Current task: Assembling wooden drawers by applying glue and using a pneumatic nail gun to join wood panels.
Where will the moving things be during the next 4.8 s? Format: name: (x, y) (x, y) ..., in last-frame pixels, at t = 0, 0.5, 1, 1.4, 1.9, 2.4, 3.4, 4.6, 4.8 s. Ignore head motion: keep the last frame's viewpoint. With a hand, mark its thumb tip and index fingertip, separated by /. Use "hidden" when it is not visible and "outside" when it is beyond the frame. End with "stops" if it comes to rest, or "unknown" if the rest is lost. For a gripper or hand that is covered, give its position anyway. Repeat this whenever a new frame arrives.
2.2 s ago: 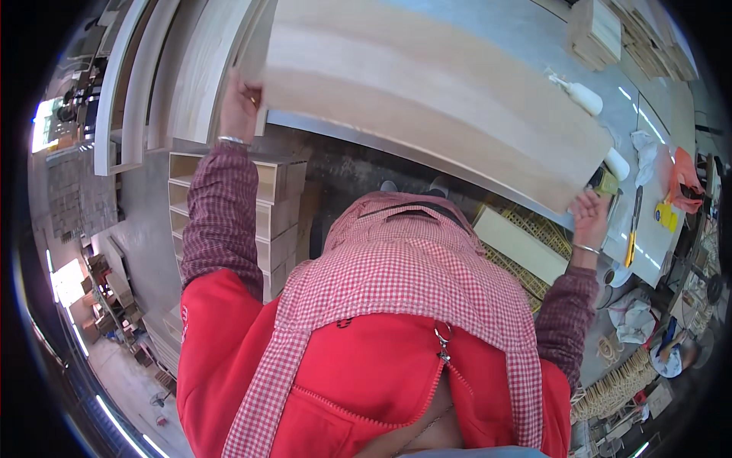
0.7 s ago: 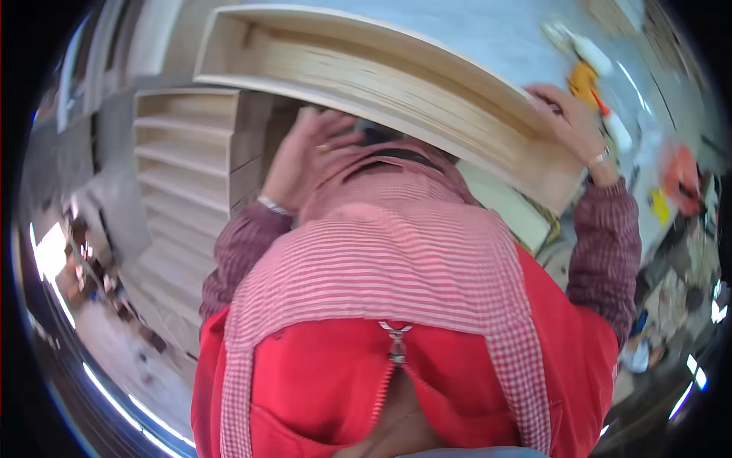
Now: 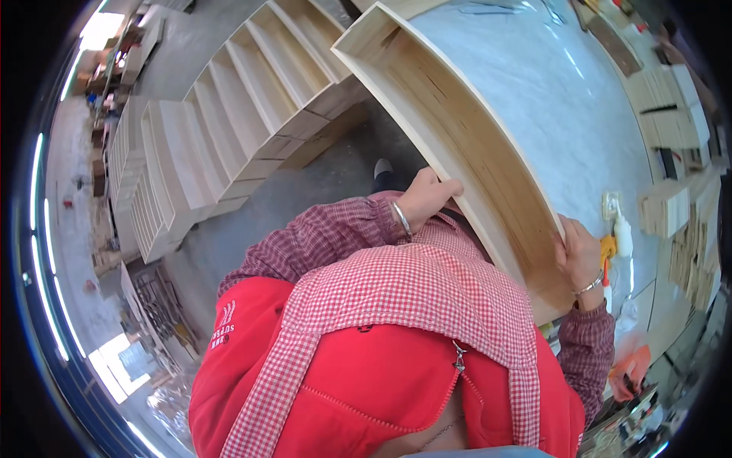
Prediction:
wooden drawer with bottom panel: (469, 160) (280, 97) (197, 141) (192, 143) (184, 144) (185, 137) (188, 123) stops
left hand: (460, 190)/(462, 184) (314, 119)/(299, 104) (189, 149)/(189, 148) (187, 155)/(186, 152) (213, 153)/(209, 157) (207, 146)/(204, 149) outside unknown
right hand: (556, 236)/(558, 215) (407, 108)/(393, 90) (354, 120)/(365, 117) (421, 165)/(427, 167) (423, 169)/(426, 171) (428, 182)/(431, 183) (534, 240)/(535, 238) (552, 246)/(544, 248) (585, 251)/(581, 253)

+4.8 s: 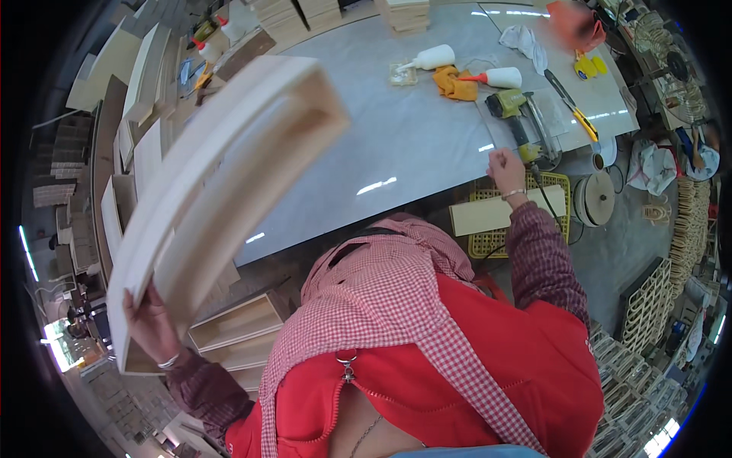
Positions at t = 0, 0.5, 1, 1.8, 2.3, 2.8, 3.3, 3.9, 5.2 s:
open wooden drawer frame: (212, 189) (371, 201) (369, 188) (368, 163) stops
white glue bottle with red nozzle: (500, 78) (500, 78) (495, 74) (376, 168) (311, 198) (316, 143) (311, 165) (308, 176) (276, 152)
left hand: (124, 293)/(128, 278) (263, 222)/(269, 213) (267, 178)/(282, 186) (339, 224)/(342, 210) (321, 224)/(309, 199) (342, 235)/(339, 210) (337, 277)/(337, 271) (337, 283)/(340, 279) (314, 298)/(316, 293)
right hand: (491, 157)/(493, 160) (521, 101)/(521, 103) (511, 79)/(499, 62) (395, 193)/(372, 145) (340, 182)/(333, 173) (323, 132)/(324, 110) (302, 149)/(309, 136) (299, 163)/(309, 149) (266, 142)/(282, 124)

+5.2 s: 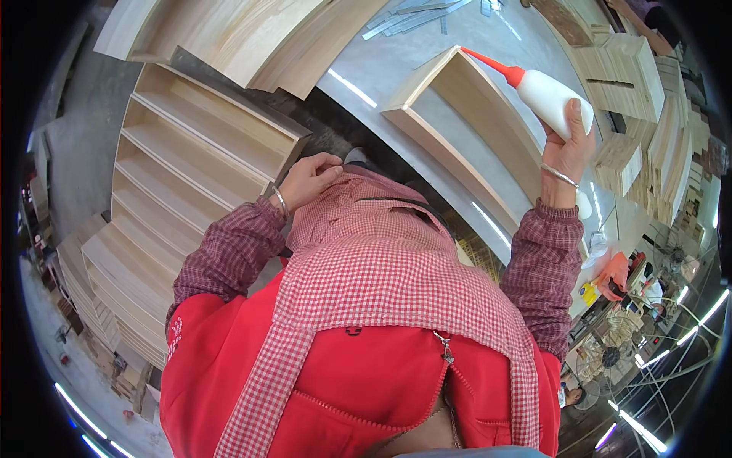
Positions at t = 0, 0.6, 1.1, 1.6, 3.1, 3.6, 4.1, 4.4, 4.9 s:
white glue bottle with red nozzle: (550, 100) (576, 156) (593, 213) (599, 248) (586, 290) (579, 308) (543, 225) (508, 170) (516, 184)
left hand: (337, 171)/(338, 165) (362, 182)/(362, 175) (390, 195)/(387, 188) (420, 199)/(414, 192) (457, 200)/(451, 195) (461, 213)/(455, 207) (374, 211)/(369, 203) (319, 201)/(319, 197) (325, 191)/(326, 186)
right hand: (576, 104)/(573, 101) (598, 162)/(595, 155) (608, 219)/(605, 212) (609, 254)/(607, 248) (591, 296)/(590, 292) (581, 317)/(581, 310) (562, 235)/(563, 215) (533, 178)/(536, 161) (538, 191)/(541, 177)

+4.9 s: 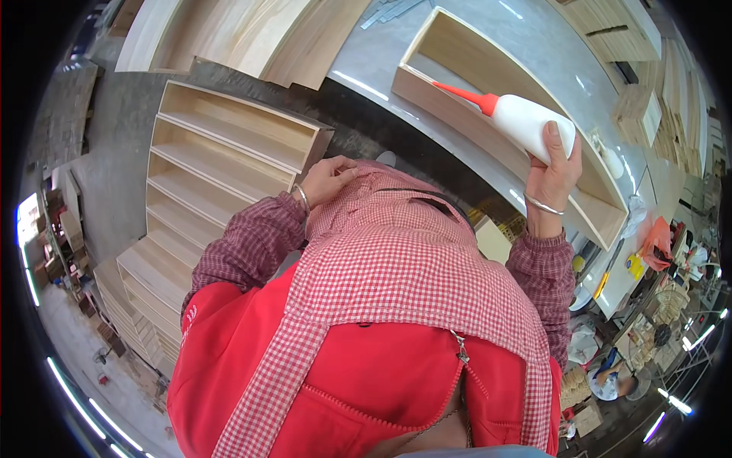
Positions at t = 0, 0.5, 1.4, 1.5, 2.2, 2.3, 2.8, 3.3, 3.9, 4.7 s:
white glue bottle with red nozzle: (528, 124) (575, 185) (610, 262) (611, 264) (633, 256) (633, 237) (621, 157) stops
thin pale plywood panel: (494, 243) (494, 243) (494, 243) (494, 243) (494, 243) (494, 243) (494, 243) (494, 243) (512, 232) (535, 229)
left hand: (352, 173)/(352, 170) (383, 177)/(381, 173) (430, 175)/(426, 170) (435, 175)/(431, 170) (472, 192)/(465, 186) (466, 198)/(460, 191) (458, 212)/(450, 208) (463, 191)/(457, 186) (449, 190)/(445, 186) (539, 203)/(533, 199)
right hand: (552, 126)/(554, 117) (591, 191)/(596, 185) (616, 269)/(616, 266) (617, 272)/(617, 270) (640, 270)/(633, 259) (641, 249)/(634, 240) (625, 177)/(622, 177) (512, 248)/(505, 249) (485, 211)/(482, 213) (513, 240)/(507, 241)

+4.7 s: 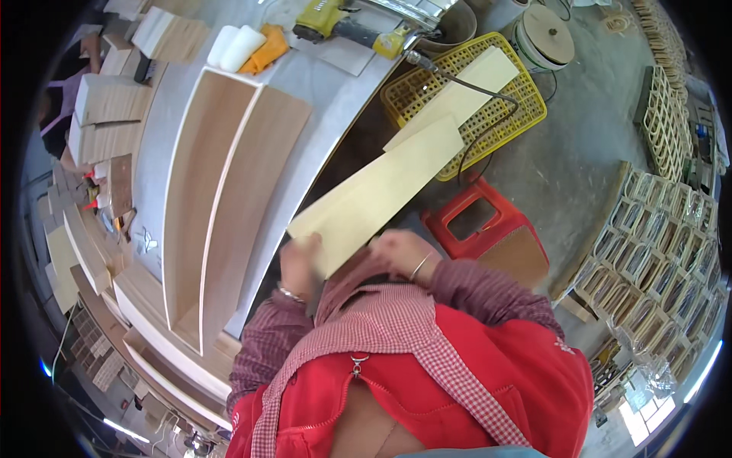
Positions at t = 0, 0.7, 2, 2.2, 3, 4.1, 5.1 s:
thin pale plywood panel: (377, 192) (251, 247) (213, 243) (213, 242) (243, 229) (267, 211) (222, 203)
left hand: (315, 237)/(317, 235) (170, 379)/(170, 365) (184, 356)/(181, 350) (183, 352)/(180, 348) (202, 345)/(203, 342) (235, 368)/(235, 362) (233, 167)/(185, 121)
right hand: (379, 248)/(379, 258) (423, 87)/(413, 72) (274, 98)/(274, 92) (275, 98)/(275, 91) (325, 82)/(323, 71) (373, 79)/(370, 66) (295, 97)/(283, 88)

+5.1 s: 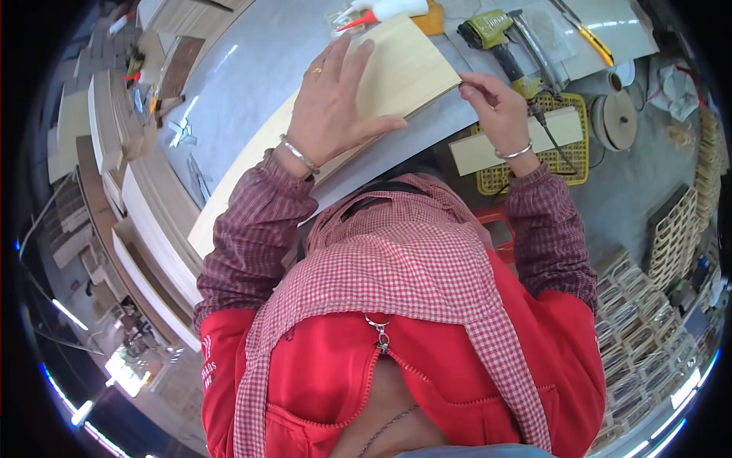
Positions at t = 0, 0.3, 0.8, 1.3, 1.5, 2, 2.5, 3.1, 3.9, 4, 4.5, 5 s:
thin pale plywood panel: (315, 126) (324, 96) (334, 77) (315, 130) (310, 178) (304, 200) (316, 185) (285, 191) (315, 91) (317, 84) (336, 67) (319, 78)
left hand: (398, 120)/(370, 49) (417, 111)/(403, 33) (419, 106)/(408, 27) (413, 114)/(393, 45) (316, 164)/(280, 131) (244, 280)/(241, 275) (243, 278)/(242, 276) (227, 262)/(211, 260) (411, 101)/(380, 29) (414, 100)/(383, 26) (420, 94)/(385, 18) (416, 101)/(380, 21)
right hand: (467, 92)/(461, 79) (464, 94)/(463, 78) (470, 88)/(467, 67) (435, 61)/(432, 52) (463, 83)/(462, 73) (515, 64)/(517, 65) (525, 71)/(526, 67) (467, 57)/(472, 56) (431, 32)/(429, 31) (442, 33)/(433, 28) (472, 70)/(459, 54) (468, 75)/(459, 58)

